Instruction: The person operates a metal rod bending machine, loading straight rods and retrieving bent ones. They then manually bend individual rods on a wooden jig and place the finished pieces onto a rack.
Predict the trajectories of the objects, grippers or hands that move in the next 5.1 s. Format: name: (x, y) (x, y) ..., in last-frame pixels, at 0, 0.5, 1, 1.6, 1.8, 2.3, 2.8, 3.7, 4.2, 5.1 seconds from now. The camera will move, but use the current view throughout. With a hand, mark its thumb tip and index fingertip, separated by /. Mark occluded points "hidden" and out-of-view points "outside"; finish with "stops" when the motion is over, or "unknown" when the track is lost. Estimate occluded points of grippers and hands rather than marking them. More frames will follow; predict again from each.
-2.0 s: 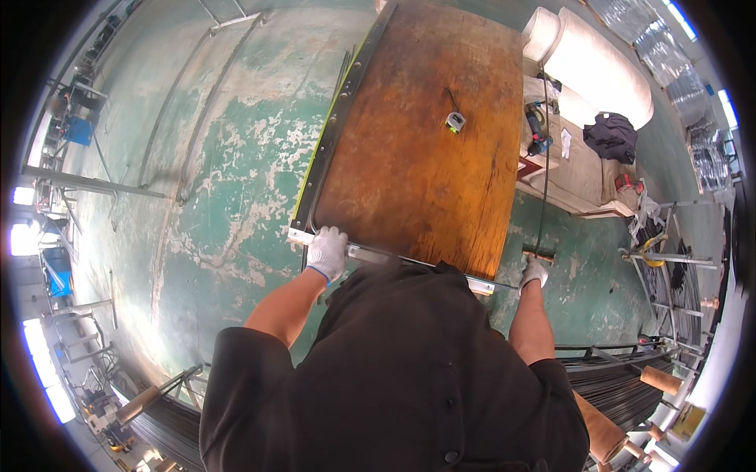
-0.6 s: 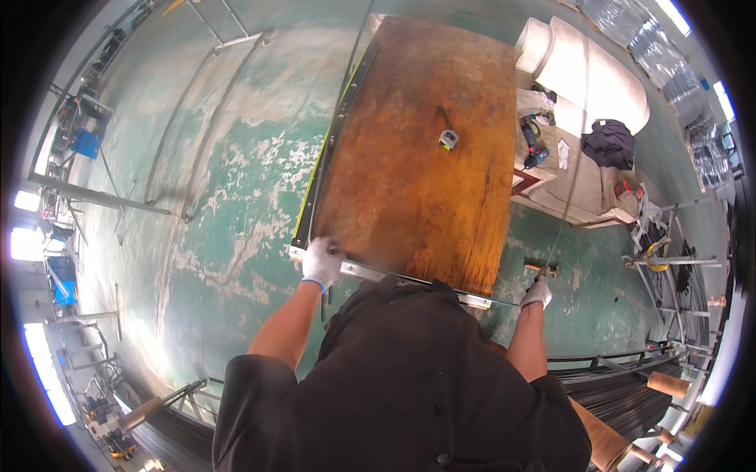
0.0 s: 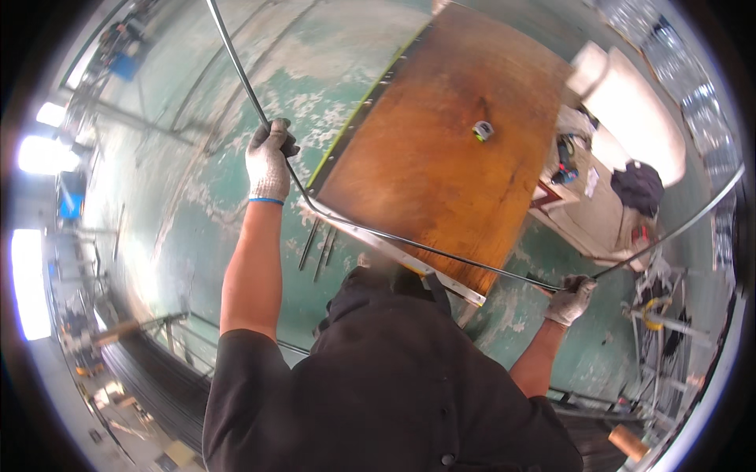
U-shaped bent black metal rod: (430, 250) (297, 290) (259, 349) (268, 381) (272, 390) (271, 382) (253, 387) hidden hidden hidden
U-shaped bent black metal rod: hidden hidden hidden hidden hidden hidden hidden (168, 377) (156, 364) (311, 186)
left hand: (277, 123)/(284, 125) (157, 343)/(166, 338) (251, 460)/(255, 452) (343, 456)/(342, 452) (349, 456)/(349, 449) (354, 453)/(353, 445) (296, 434)/(300, 430) (221, 384)/(218, 385) (176, 382)/(180, 381) (47, 244)/(50, 231)
right hand: (594, 281)/(580, 280) (449, 146)/(445, 148) (152, 222)/(162, 222) (179, 368)/(181, 364) (196, 379)/(198, 377) (208, 392)/(206, 385) (183, 390)/(179, 381) (115, 350)/(117, 348) (84, 309)/(82, 294) (454, 131)/(457, 128)

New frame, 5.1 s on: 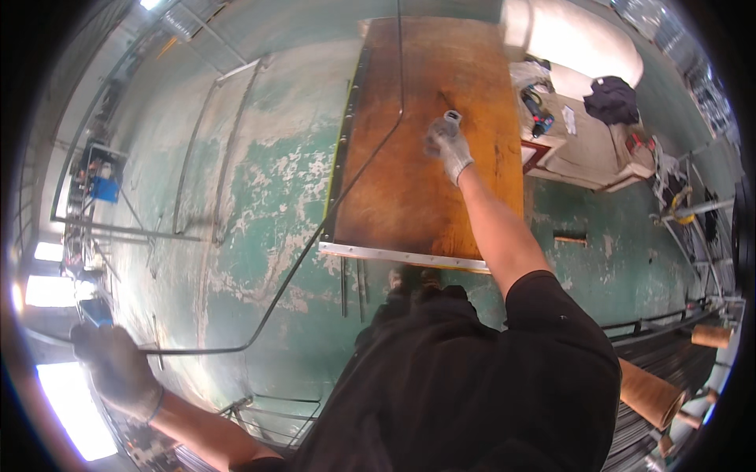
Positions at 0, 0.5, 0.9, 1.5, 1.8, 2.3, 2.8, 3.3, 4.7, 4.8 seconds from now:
U-shaped bent black metal rod: (325, 222) (315, 233) (348, 270) (448, 267) (457, 244) (446, 256) (446, 255) (442, 254) (457, 255) (478, 249)
left hand: (91, 341)/(91, 329) (70, 291)/(76, 271) (112, 221)/(117, 204) (354, 204)/(349, 189) (380, 241)/(384, 232) (373, 248)/(372, 246) (379, 248)/(375, 244) (378, 256)/(373, 249) (389, 251)/(384, 242) (399, 241)/(393, 233)
right hand: (429, 129)/(431, 126) (421, 137)/(424, 123) (491, 163)/(486, 163) (570, 242)/(571, 251) (570, 220)/(572, 220) (550, 261)/(549, 262) (546, 257)/(540, 260) (546, 259)/(547, 263) (598, 244)/(591, 239) (634, 233)/(627, 217)

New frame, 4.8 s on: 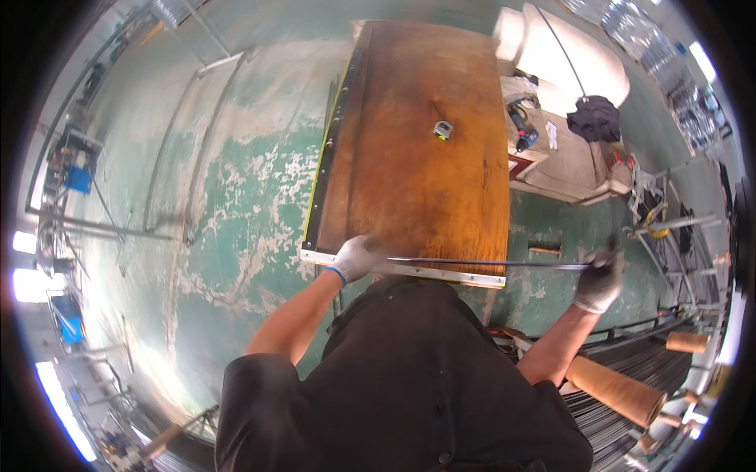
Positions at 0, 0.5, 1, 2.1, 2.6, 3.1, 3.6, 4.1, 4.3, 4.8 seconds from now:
U-shaped bent black metal rod: (467, 262) (335, 222) (383, 239) (428, 271) (439, 274) (435, 264) stops
left hand: (385, 251)/(378, 243) (99, 55)/outside (161, 203)/(176, 172) (324, 213)/(325, 209) (341, 224)/(335, 207) (361, 261)/(360, 252) (358, 264)/(356, 256) stops
right hand: (618, 250)/(611, 234) (340, 234)/(340, 224) (423, 223)/(420, 218) (535, 270)/(542, 262) (552, 260)/(548, 268) (543, 252)/(539, 258) (539, 249)/(532, 255) stops

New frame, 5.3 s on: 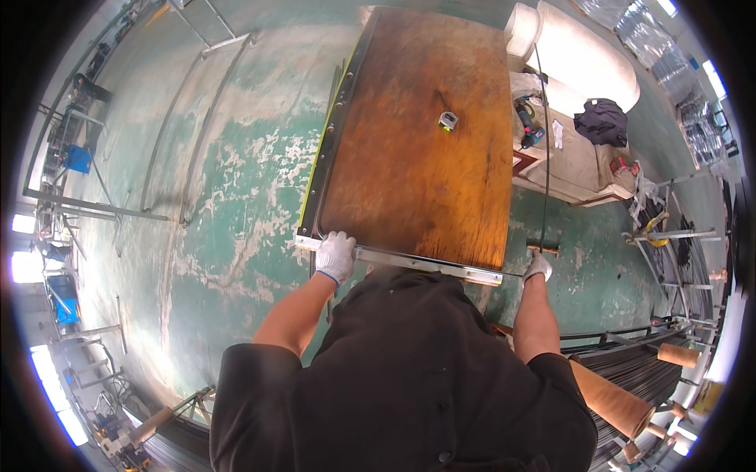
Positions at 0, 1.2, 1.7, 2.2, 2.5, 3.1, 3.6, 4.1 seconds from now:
U-shaped bent black metal rod: hidden hidden hidden (345, 385) (345, 385) (345, 385) (340, 380) (303, 375)
U-shaped bent black metal rod: (425, 258) (417, 248) (295, 323) (273, 434) (295, 442) (300, 454) (299, 451) (250, 441)
bunch of U-shaped black metal rods: hidden hidden hidden (345, 389) (345, 389) (345, 389) (340, 384) (303, 378)
left hand: (350, 252)/(350, 248) (269, 161)/(277, 167) (196, 413)/(205, 407) outside outside outside outside outside
right hand: (534, 247)/(531, 254) (597, 246)/(584, 244) (403, 115)/(398, 132) (135, 338)/(141, 330) (204, 417)/(206, 415) outside outside (192, 450)/(196, 445)

